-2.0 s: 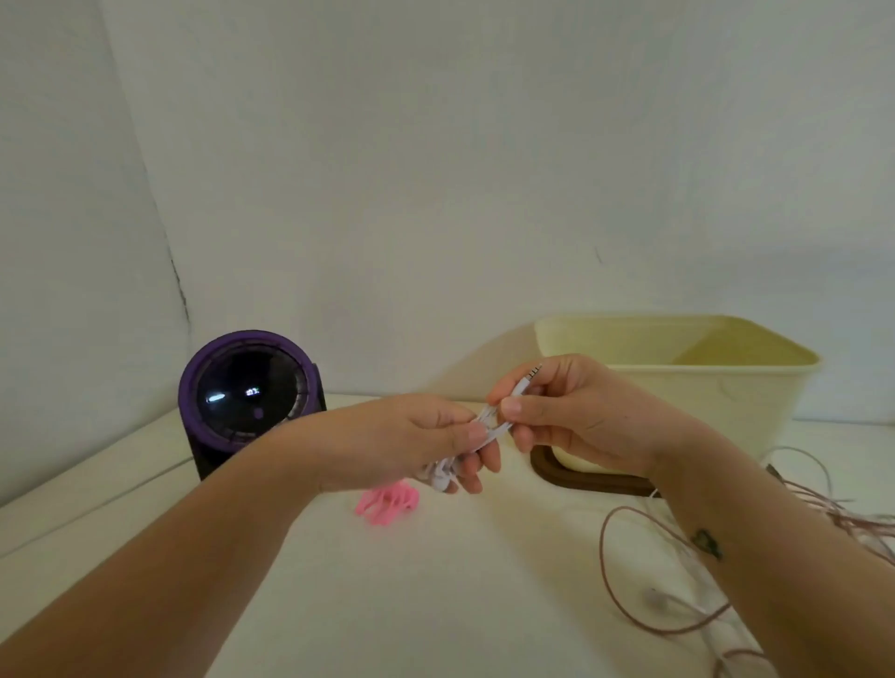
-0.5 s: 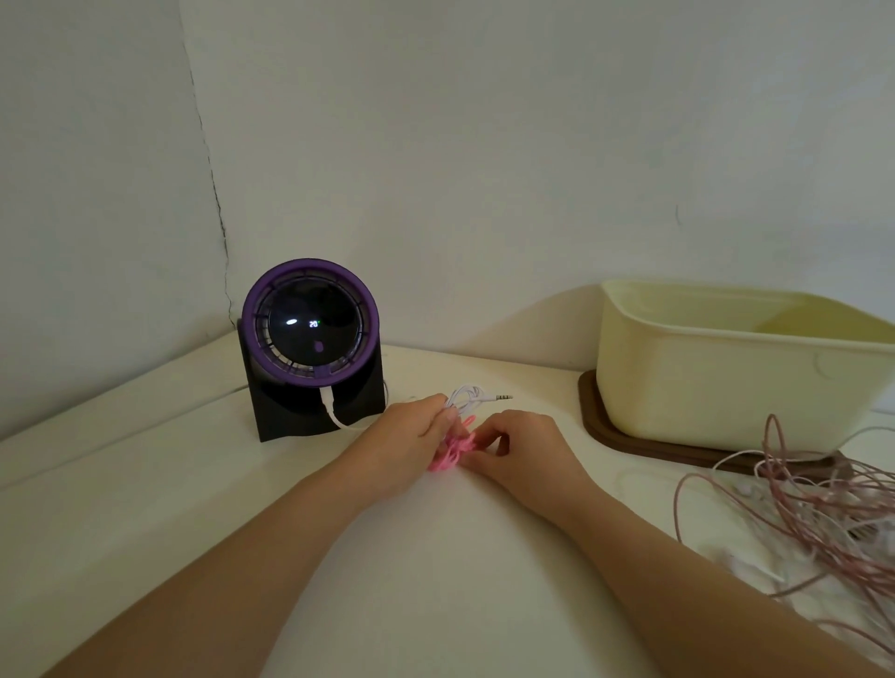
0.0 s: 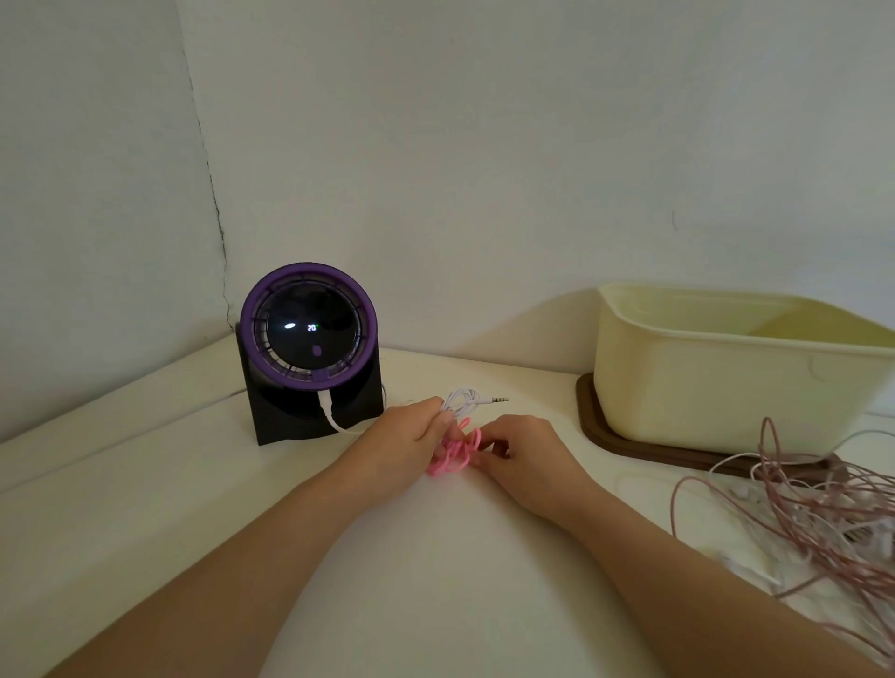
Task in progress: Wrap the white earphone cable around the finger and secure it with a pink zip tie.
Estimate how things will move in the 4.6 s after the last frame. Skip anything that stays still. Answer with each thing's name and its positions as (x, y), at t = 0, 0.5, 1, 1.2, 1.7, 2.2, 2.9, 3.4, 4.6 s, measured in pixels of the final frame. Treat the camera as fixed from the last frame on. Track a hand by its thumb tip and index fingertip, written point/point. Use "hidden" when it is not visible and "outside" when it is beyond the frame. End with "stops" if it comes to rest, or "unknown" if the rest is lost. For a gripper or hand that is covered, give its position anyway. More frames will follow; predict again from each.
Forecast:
white earphone cable: (461, 404) (475, 416) (478, 415) (471, 409) (538, 279) (708, 235) (728, 232) (741, 209) (694, 371)
pink zip tie: hidden (476, 437) (479, 436) (496, 412) (610, 277) (766, 235) (774, 245) (801, 233) (717, 264)
left hand: (447, 409)/(445, 442) (457, 418)/(441, 441) (462, 417)/(443, 439) (456, 414)/(446, 446) (537, 260)/(567, 300) (702, 213)/(746, 255) (721, 221)/(766, 274) (747, 210)/(818, 231) (701, 362)/(722, 389)
right hand: (461, 444)/(464, 453) (465, 435)/(472, 452) (470, 437)/(489, 457) (488, 426)/(501, 437) (589, 292)/(581, 279) (734, 247)/(728, 224) (740, 252)/(724, 253) (762, 230)/(758, 204) (732, 262)/(733, 272)

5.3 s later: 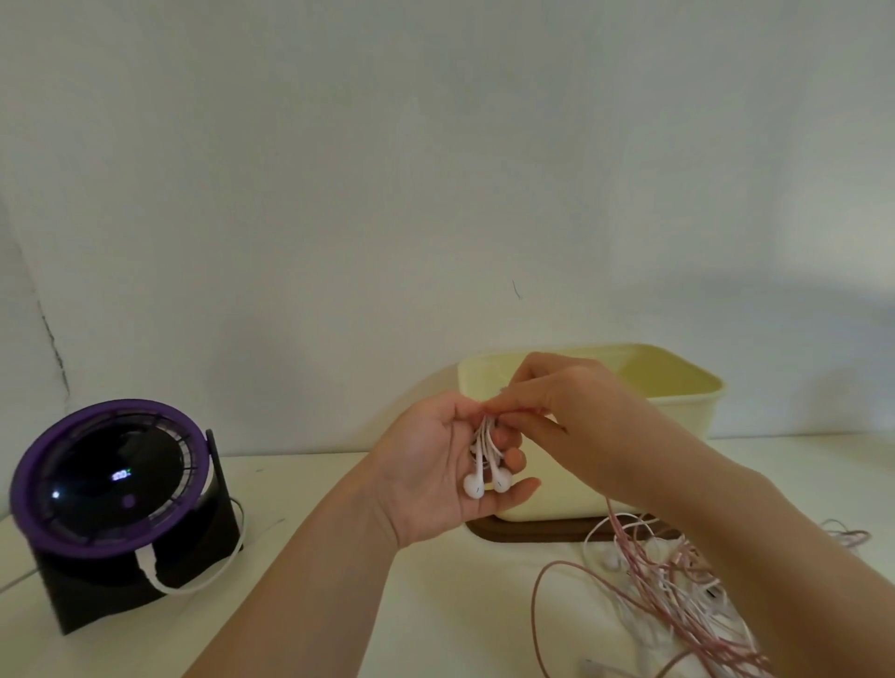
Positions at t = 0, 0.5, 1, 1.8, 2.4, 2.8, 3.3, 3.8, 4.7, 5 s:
white earphone cable: (487, 445) (477, 409) (530, 451) (445, 384) (441, 411) (501, 406) (531, 408) (496, 369) (495, 387) (497, 386)
pink zip tie: (493, 379) (487, 396) (518, 479) (466, 401) (472, 425) (503, 406) (525, 411) (503, 386) (514, 375) (502, 377)
left hand: (498, 410)/(521, 424) (488, 373)/(496, 398) (545, 441)/(546, 494) (449, 365)/(452, 380) (466, 394)/(464, 415) (486, 379)/(504, 416) (541, 403)/(538, 405) (500, 374)/(516, 363) (505, 377)/(510, 374) (508, 382)/(514, 380)
right hand: (493, 403)/(466, 405) (498, 407)/(492, 405) (508, 463)/(492, 436) (466, 437)/(465, 431) (475, 409)/(463, 411) (501, 375)/(499, 372) (535, 379)/(514, 382) (521, 374)/(490, 380) (505, 367)/(487, 386) (502, 377)/(498, 377)

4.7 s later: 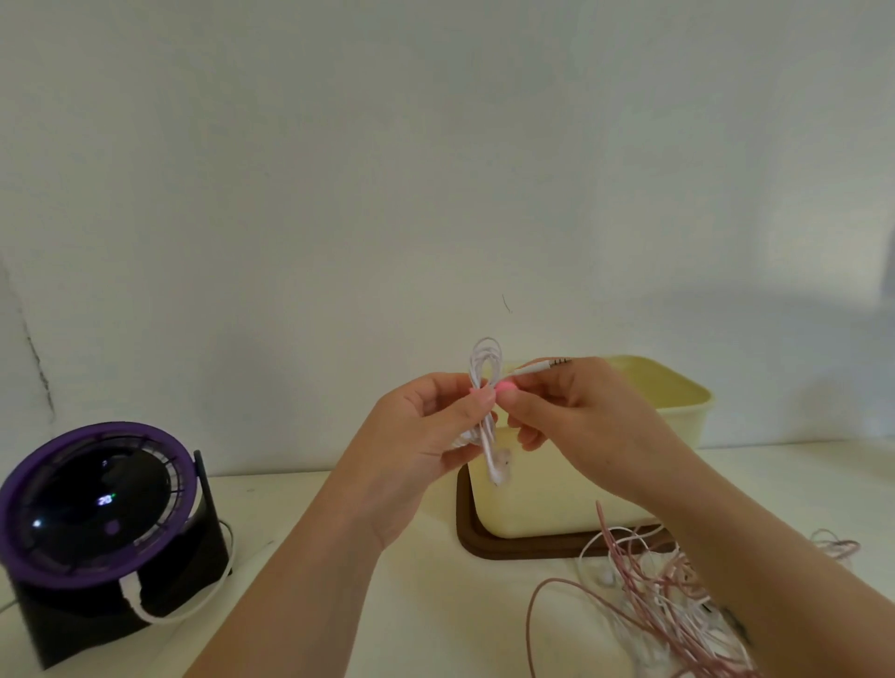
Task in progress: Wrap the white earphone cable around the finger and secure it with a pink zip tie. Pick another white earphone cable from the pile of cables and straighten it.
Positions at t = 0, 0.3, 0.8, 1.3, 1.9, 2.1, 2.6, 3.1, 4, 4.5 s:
white earphone cable: (485, 404) (486, 403) (504, 411) hidden hidden hidden hidden hidden hidden hidden
pink zip tie: (503, 391) (492, 394) (514, 418) hidden hidden hidden hidden hidden hidden hidden
white earphone cable: hidden hidden hidden hidden hidden hidden (831, 631) (776, 531) (835, 561) (781, 508)
tangled pile of pink and white cables: (667, 605) (667, 605) (667, 605) (667, 605) outside outside (750, 669) outside outside (722, 647)
left hand: (494, 394)/(500, 391) (497, 399)/(503, 396) (508, 394)/(511, 382) (529, 458)/(529, 400) (672, 570)/(681, 539) (659, 634)/(668, 592) (626, 630)/(629, 617) (601, 598)/(606, 564) (725, 651)/(734, 615) (678, 607)/(689, 576)
right hand: (495, 384)/(477, 402) (492, 394)/(488, 394) (526, 391)/(523, 385) (574, 382)/(554, 367) (688, 557)/(683, 580) (727, 532)/(680, 551) (790, 573)/(758, 564) (713, 471)/(697, 468) (836, 505)/(796, 518) (806, 479)/(781, 486)

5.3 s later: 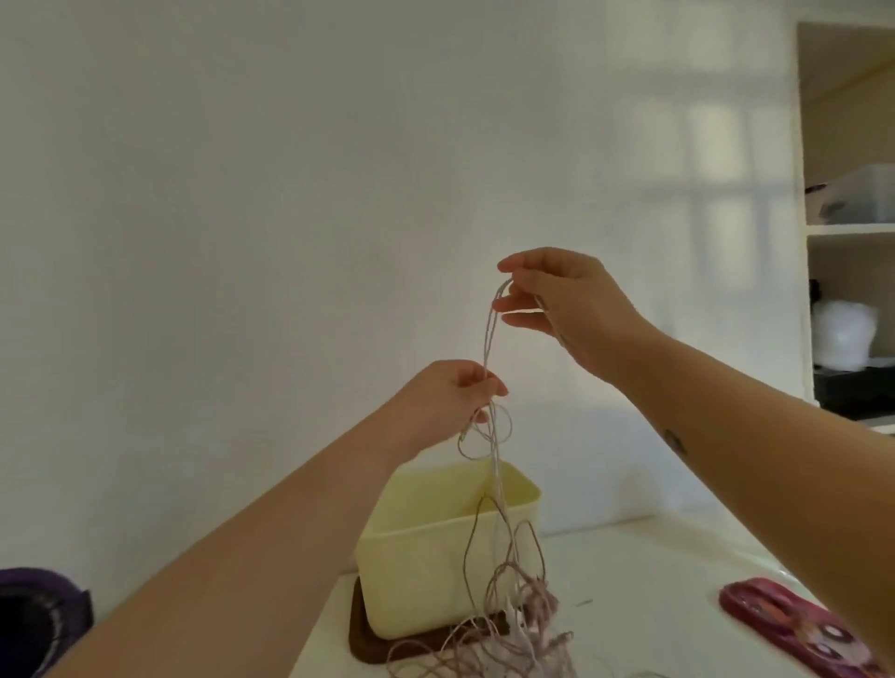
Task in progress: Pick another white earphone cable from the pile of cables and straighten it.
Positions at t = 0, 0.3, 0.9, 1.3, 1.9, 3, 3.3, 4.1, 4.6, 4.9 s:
white earphone cable: (489, 356) (476, 322) (425, 358) (463, 356) (459, 387) (437, 329) (436, 300) (280, 309) (175, 254) (201, 316)
tangled pile of pink and white cables: (510, 629) (499, 579) (548, 584) (553, 601) (470, 636) stops
left hand: (496, 377)/(510, 393) (460, 278)/(485, 289) (372, 302)/(392, 326) (357, 344)/(373, 361) (359, 342)/(374, 361) (293, 350)/(316, 360) (288, 362)/(309, 372) (148, 340)/(141, 351) (152, 394)/(180, 445) (200, 479)/(217, 444)
right hand: (518, 270)/(496, 267) (469, 381)/(471, 378) (541, 461)/(530, 482) (579, 341)/(575, 368) (556, 402)/(566, 431) (531, 312)/(505, 328) (532, 268)/(515, 265) (293, 288)/(299, 293) (178, 228)/(192, 245) (204, 288)/(214, 313)

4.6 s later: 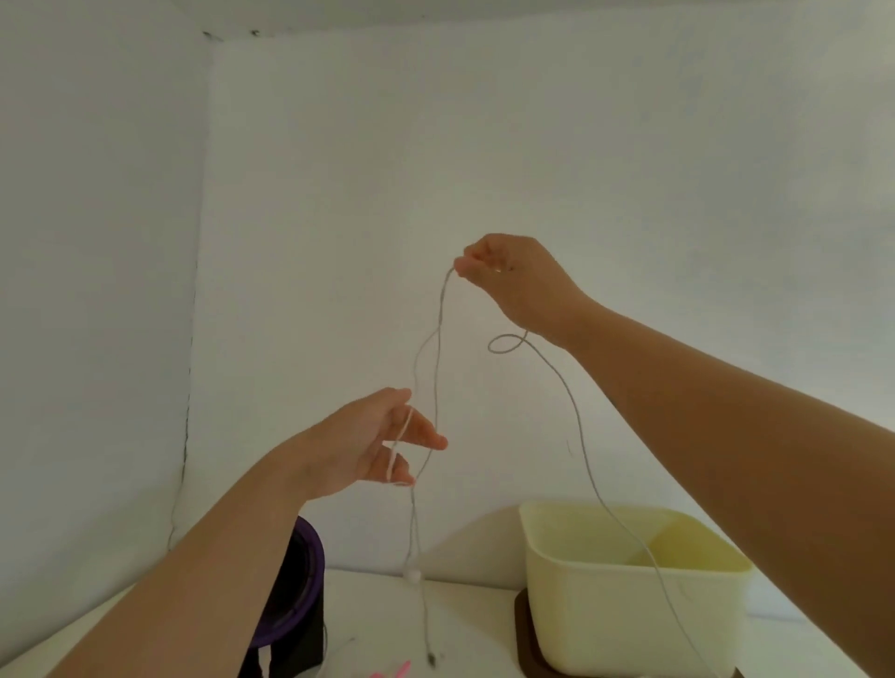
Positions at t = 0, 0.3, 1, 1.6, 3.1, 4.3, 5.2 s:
white earphone cable: (449, 280) (454, 333) (512, 328) (534, 444) (490, 391) (421, 398) (480, 376)
left hand: (413, 395)/(434, 442) (445, 475)/(446, 445) (450, 557)/(442, 533) (486, 395)/(494, 409) (345, 366)/(355, 365) (384, 334)/(397, 334) (432, 390)/(450, 408)
right hand: (454, 258)/(459, 272) (461, 309)/(464, 331) (538, 290)/(530, 306) (510, 372)/(488, 372) (608, 383)/(559, 419) (460, 361)/(455, 374) (511, 363)/(500, 369)

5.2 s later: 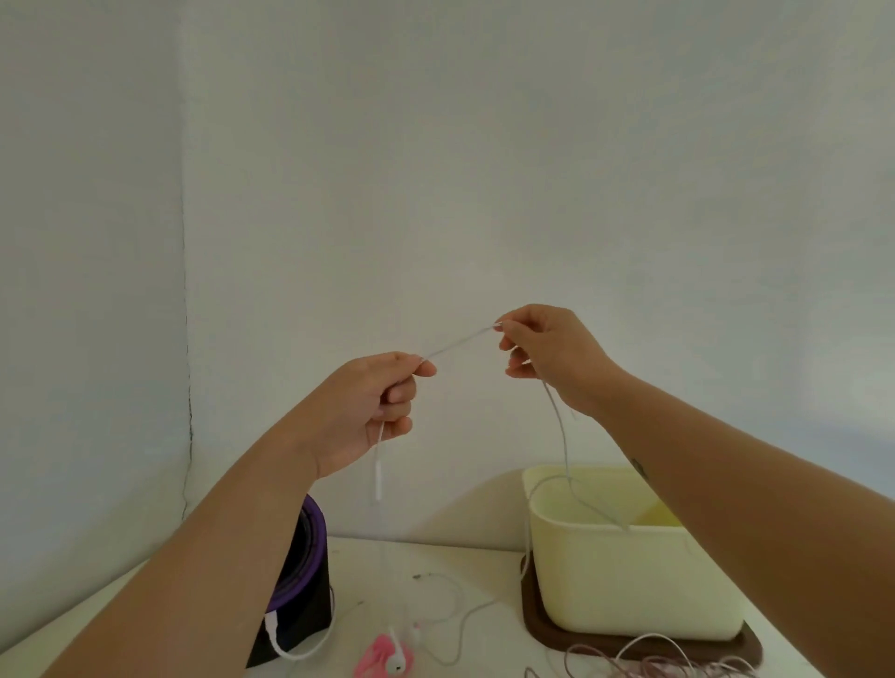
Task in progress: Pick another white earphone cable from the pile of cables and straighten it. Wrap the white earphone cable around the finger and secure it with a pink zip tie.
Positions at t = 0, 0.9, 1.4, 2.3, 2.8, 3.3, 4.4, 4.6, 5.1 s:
white earphone cable: (468, 338) (504, 376) (480, 404) (410, 466) (419, 452) (428, 446) (427, 416) (424, 418) (436, 422)
left hand: (418, 355)/(436, 372) (385, 449)/(405, 469) (397, 399)/(394, 421) (352, 374)/(378, 371) (368, 386)/(391, 378) (421, 413)/(445, 413) (409, 389)/(428, 386) (410, 373)/(429, 369) (432, 371)/(460, 373)
right hand: (503, 324)/(492, 330) (559, 345)/(550, 364) (523, 356)/(515, 364) (425, 490)/(426, 517) (426, 453)/(446, 468) (437, 426)/(448, 450) (520, 392)/(508, 387) (506, 434)/(492, 455) (451, 397)/(423, 390)

